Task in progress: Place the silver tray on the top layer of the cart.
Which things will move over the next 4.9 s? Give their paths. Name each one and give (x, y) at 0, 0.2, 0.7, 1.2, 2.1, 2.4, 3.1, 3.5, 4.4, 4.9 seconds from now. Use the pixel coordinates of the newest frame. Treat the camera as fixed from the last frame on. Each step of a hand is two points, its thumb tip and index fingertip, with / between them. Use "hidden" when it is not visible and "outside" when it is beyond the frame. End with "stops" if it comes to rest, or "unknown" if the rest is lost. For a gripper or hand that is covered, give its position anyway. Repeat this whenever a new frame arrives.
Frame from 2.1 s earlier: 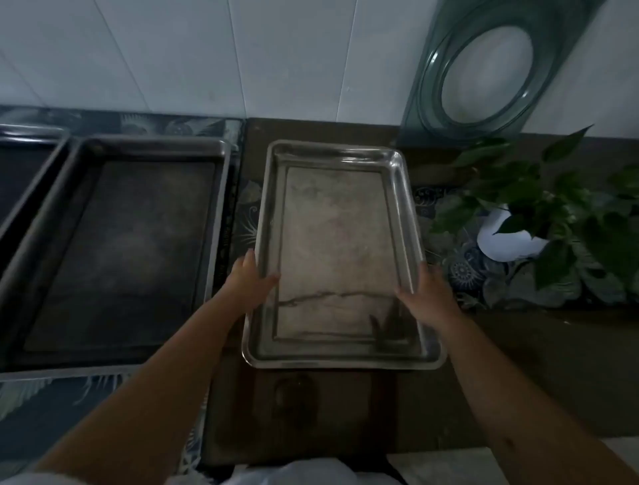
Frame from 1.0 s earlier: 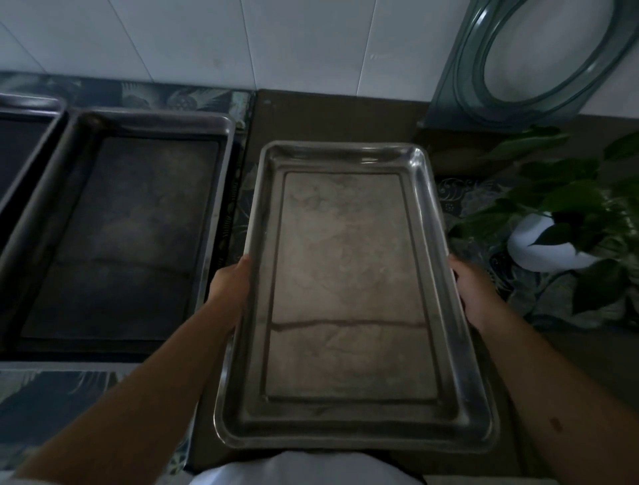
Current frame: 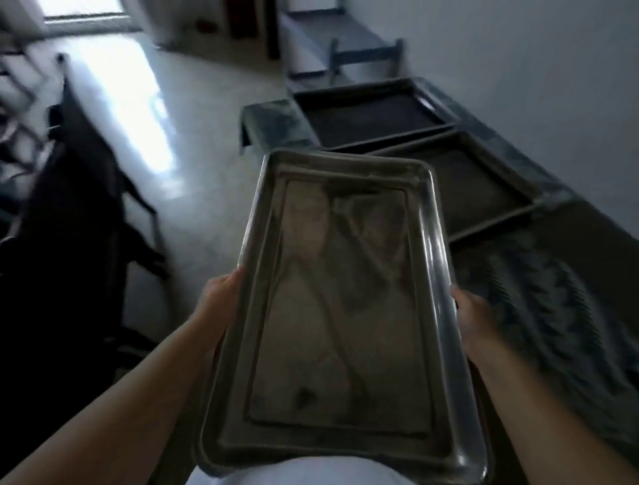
silver metal tray: (341, 295) (279, 303) (216, 279) (205, 230) (179, 111) (179, 96) (205, 51) (248, 51) (300, 51) (313, 50)
left hand: (248, 266)/(253, 290) (157, 307)/(170, 320) (69, 290)/(96, 306) (84, 213)/(108, 235) (92, 72)/(105, 94) (103, 54)/(112, 73) (149, 11)/(153, 22) outside/(206, 10) (268, 3)/(266, 14) (281, 4)/(281, 16)
right hand: (448, 290)/(435, 303) (369, 264)/(363, 281) (285, 223)/(285, 238) (260, 178)/(262, 193) (216, 64)/(224, 79) (211, 48)/(219, 63) (235, 14)/(232, 21) (265, 27)/(268, 37) (324, 24)/(324, 37) (346, 25)/(343, 36)

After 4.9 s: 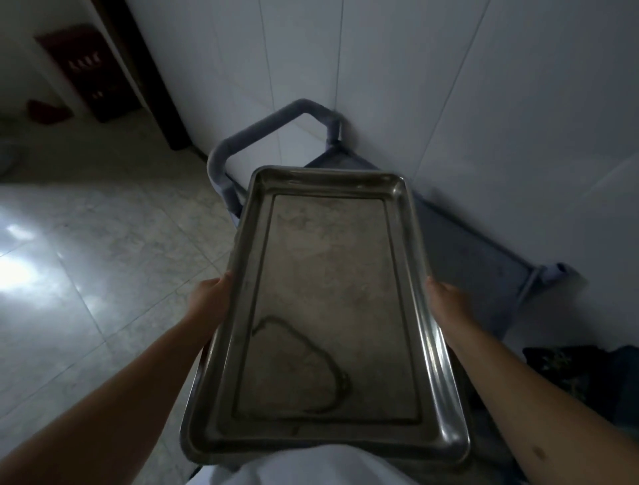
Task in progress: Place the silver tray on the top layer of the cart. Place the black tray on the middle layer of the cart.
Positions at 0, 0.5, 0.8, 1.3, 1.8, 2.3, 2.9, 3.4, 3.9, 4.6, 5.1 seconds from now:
silver metal tray: (327, 298) (340, 266) (338, 261) (342, 254) (353, 246) (372, 238) (396, 228) stops
left hand: (231, 269)/(240, 296) (254, 254)/(268, 277) (268, 256)/(286, 273) (276, 264)/(288, 276) (306, 288)/(309, 293) (359, 297)/(356, 308) (340, 301)/(333, 286) (242, 334)/(270, 281) outside unknown
right hand: (428, 277)/(422, 299) (414, 221)/(416, 240) (414, 209)/(418, 226) (425, 347)/(439, 364) (413, 381)/(396, 381) (478, 352)/(466, 360) (392, 335)/(440, 329) (260, 369)/(325, 359) outside unknown

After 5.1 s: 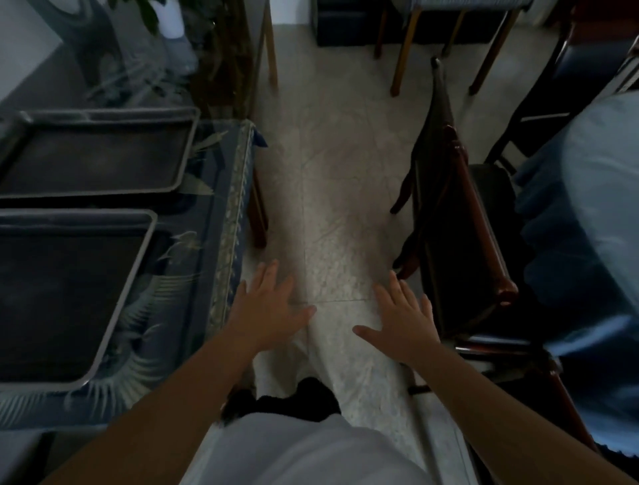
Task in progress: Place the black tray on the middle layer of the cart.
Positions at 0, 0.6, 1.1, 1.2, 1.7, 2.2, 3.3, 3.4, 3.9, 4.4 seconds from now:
black metal tray: (95, 155) (95, 155) (95, 155) (95, 155) (106, 153) (140, 150) (181, 178) (177, 178) (151, 155) (184, 185)
left hand: (313, 305)/(290, 269) (308, 167)/(293, 153) (242, 117)/(215, 119) (221, 124)/(192, 133) (191, 161)/(177, 174) (218, 162)/(221, 167) (145, 179)/(161, 188) (137, 178)/(153, 187) (111, 136)/(123, 140) (190, 163)/(202, 172)
right hand: (354, 325)/(377, 279) (341, 190)/(356, 164) (282, 124)/(279, 106) (256, 122)/(248, 107) (193, 139)/(187, 138) (226, 136)/(226, 129) (173, 102)/(184, 113) (168, 99)/(177, 111) (135, 50)/(138, 65) (126, 89)/(136, 89)

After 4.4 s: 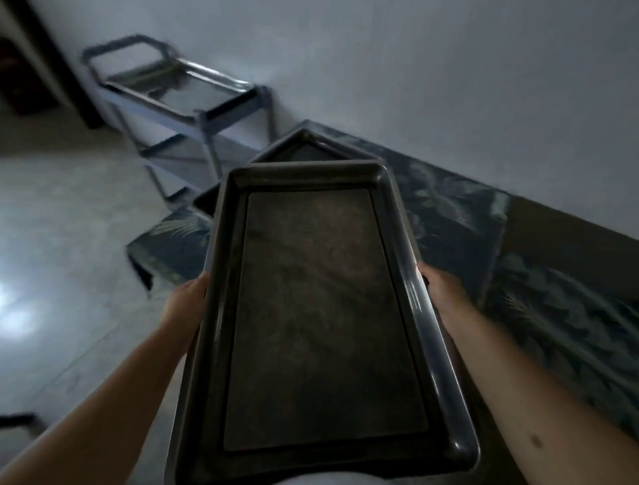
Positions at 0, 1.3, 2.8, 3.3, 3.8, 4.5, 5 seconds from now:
black metal tray: (319, 310) (1, 327) outside (25, 147) (25, 149) (112, 164) (173, 176)
left hand: (215, 272)/(221, 288) outside outside unknown
right hand: (416, 269)/(407, 277) (70, 234)/(64, 244) (16, 98)/(23, 110) (41, 112)/(52, 123) (37, 135)/(36, 146) (154, 158)/(151, 171) (203, 171)/(201, 180)

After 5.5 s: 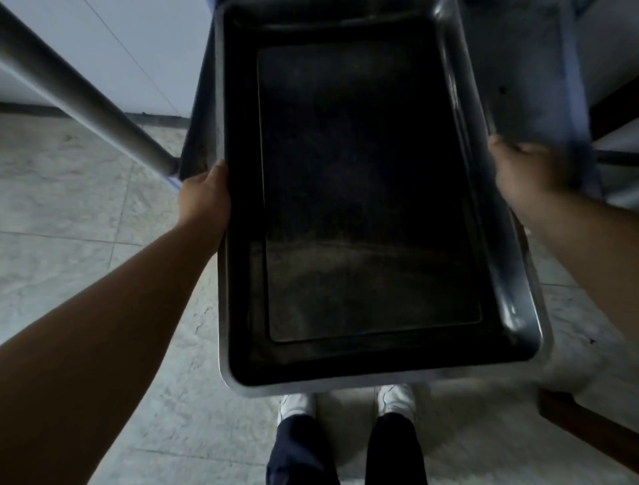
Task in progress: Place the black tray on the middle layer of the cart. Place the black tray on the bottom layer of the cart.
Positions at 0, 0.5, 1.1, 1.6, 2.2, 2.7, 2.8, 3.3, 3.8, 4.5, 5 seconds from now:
black metal tray: (361, 185) (352, 182) (366, 163) (337, 137) (335, 113) (362, 86) (368, 82) (389, 106) stops
left hand: (221, 160)/(238, 183) (224, 162)/(241, 182) (261, 239)/(280, 252) (333, 252)/(344, 258) (376, 218)/(387, 221) (441, 173)/(451, 189) (445, 169)/(453, 185) (477, 232)/(410, 197) unknown
right hand: (490, 135)/(483, 166) (480, 167)/(491, 180) (526, 299)/(501, 298) (557, 162)/(536, 178) (523, 243)/(502, 258) (571, 169)/(556, 187) (571, 166)/(561, 182) (527, 245)/(551, 225) unknown

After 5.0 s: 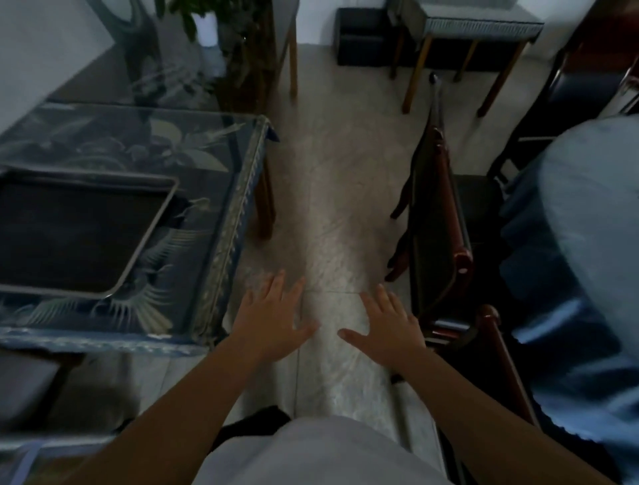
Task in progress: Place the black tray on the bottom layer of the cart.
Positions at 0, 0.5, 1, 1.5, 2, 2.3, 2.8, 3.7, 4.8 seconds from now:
black metal tray: (65, 232) (65, 232) (65, 232) (65, 232) (92, 234) (125, 239) (136, 259) (111, 253) (147, 288)
left hand: (318, 320)/(298, 273) (279, 206)/(261, 183) (172, 207)/(133, 211) (162, 239)/(124, 259) (167, 252)/(165, 266) (205, 264)/(201, 268) (103, 277)/(89, 300) (11, 263)/(38, 277) (100, 327)/(111, 321)
right hand: (339, 330)/(366, 287) (311, 214)/(333, 192) (221, 175)/(217, 165) (185, 211)/(161, 201) (190, 211)/(194, 201) (225, 219)/(226, 206) (153, 187)/(154, 181) (80, 140)/(88, 153) (67, 166)/(77, 177)

